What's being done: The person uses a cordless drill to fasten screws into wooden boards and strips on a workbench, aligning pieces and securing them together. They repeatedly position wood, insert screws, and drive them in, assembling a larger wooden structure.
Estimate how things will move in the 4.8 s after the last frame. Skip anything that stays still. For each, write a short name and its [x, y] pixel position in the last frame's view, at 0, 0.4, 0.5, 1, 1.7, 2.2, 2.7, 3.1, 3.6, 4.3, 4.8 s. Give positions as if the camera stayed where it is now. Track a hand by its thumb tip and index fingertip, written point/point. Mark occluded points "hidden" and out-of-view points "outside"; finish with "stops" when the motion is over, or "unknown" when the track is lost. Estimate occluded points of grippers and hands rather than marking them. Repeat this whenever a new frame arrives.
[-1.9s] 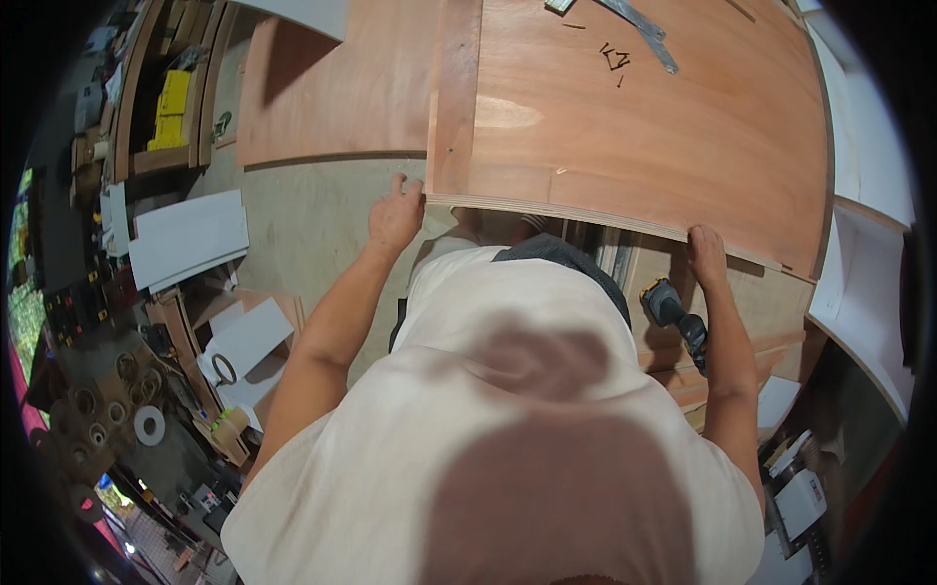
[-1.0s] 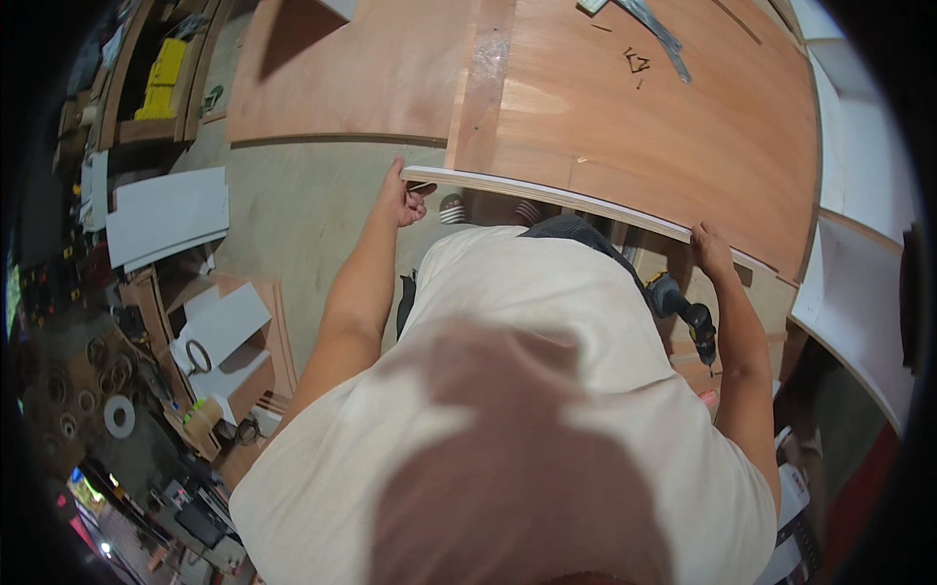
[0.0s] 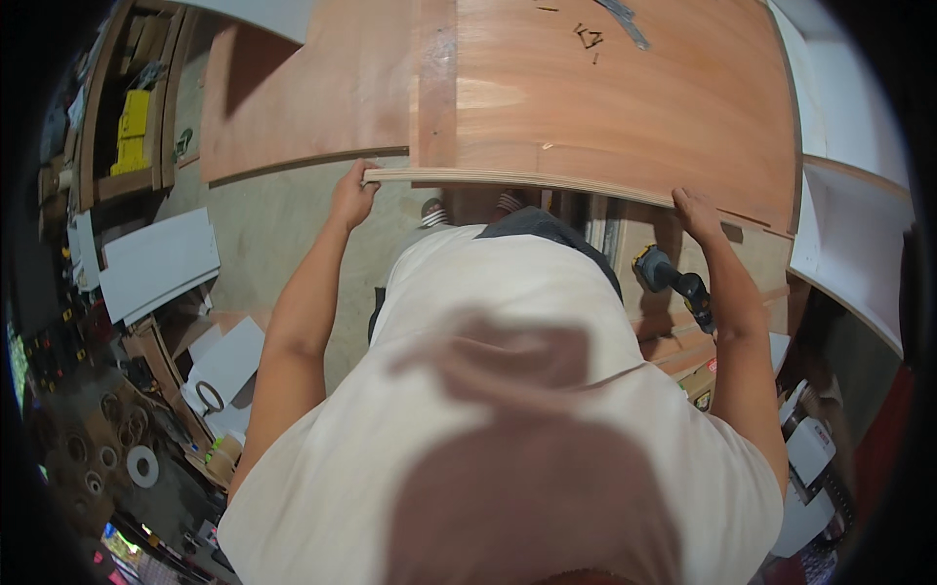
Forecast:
long plywood strip: [542, 180] [558, 185] [554, 186] [579, 187] [561, 184] [557, 181] [554, 183] [553, 184] [548, 186] [535, 182] [538, 180]
small dark screw: hidden hidden hidden hidden hidden hidden hidden [583, 146] [490, 135] hidden hidden
left hand: [376, 184]/[373, 172] [378, 194]/[372, 181] [380, 194]/[372, 181] [380, 198]/[376, 180] [557, 146]/[561, 133] [566, 155]/[580, 143] [572, 160]/[578, 151] [571, 157]/[576, 145] [476, 151]/[474, 138] [460, 146]/[461, 130] [463, 147]/[460, 131]
right hand: [680, 208]/[681, 201] [672, 203]/[672, 197] [668, 201]/[667, 195] [662, 187]/[694, 198] [602, 175]/[597, 186] [605, 179]/[602, 190] [605, 183]/[603, 191] [599, 171]/[592, 189] [484, 165]/[473, 175] [441, 162]/[467, 189] [445, 167]/[465, 186]

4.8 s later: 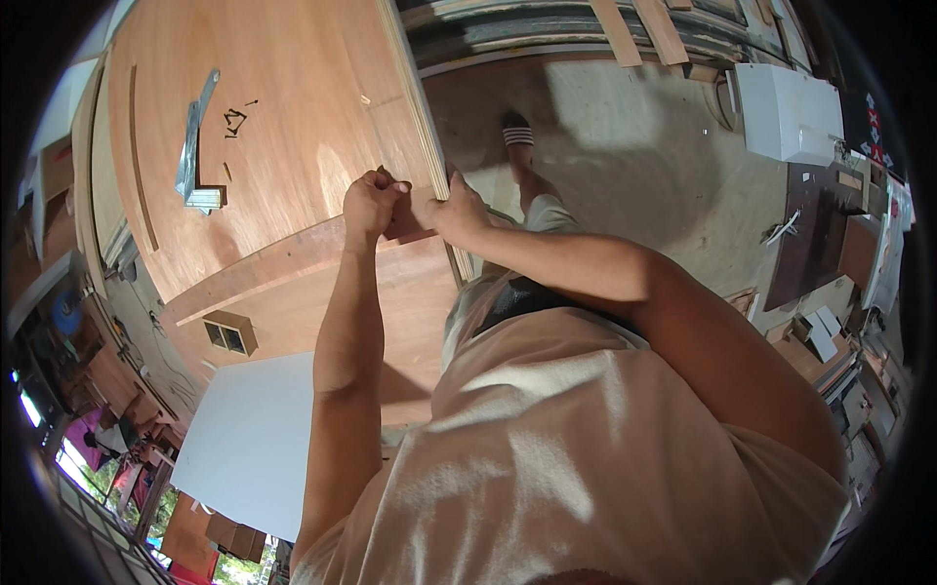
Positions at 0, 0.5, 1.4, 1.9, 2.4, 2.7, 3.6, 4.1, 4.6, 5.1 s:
long plywood strip: [413, 95] [408, 93] [423, 90] [417, 57] [414, 62] [404, 64] [411, 90] [414, 75] [400, 42] [400, 42]
left hand: [405, 185]/[388, 194] [407, 187]/[387, 195] [410, 186]/[405, 180] [396, 100]/[371, 103] [392, 107]/[365, 95] [388, 106]/[359, 93] [388, 162]/[382, 166] [395, 153]/[387, 158] [368, 188]/[365, 187] [392, 229]/[386, 215]
right hand: [430, 200]/[448, 168] [426, 198]/[445, 166] [427, 157]/[445, 158] [425, 155]/[440, 148] [432, 160]/[450, 152] [423, 160]/[442, 151] [430, 193]/[438, 181] [443, 181]/[451, 170] outside outside

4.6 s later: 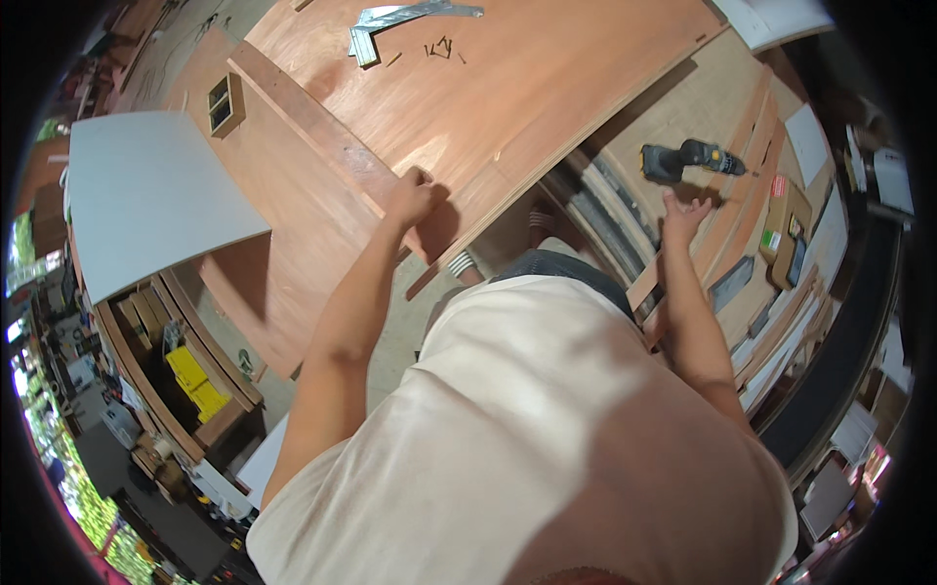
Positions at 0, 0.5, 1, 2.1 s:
cordless drill: [691, 158] [705, 151] [703, 113] [404, 195]
small dark screw: hidden hidden [478, 196] [500, 194]
left hand: [428, 187]/[427, 184] [408, 224]/[417, 213] [467, 201]/[468, 198] [489, 200]/[490, 198]
right hand: [665, 190]/[704, 199] [658, 154]/[673, 154] [719, 178]/[706, 145] [555, 185]/[554, 173]

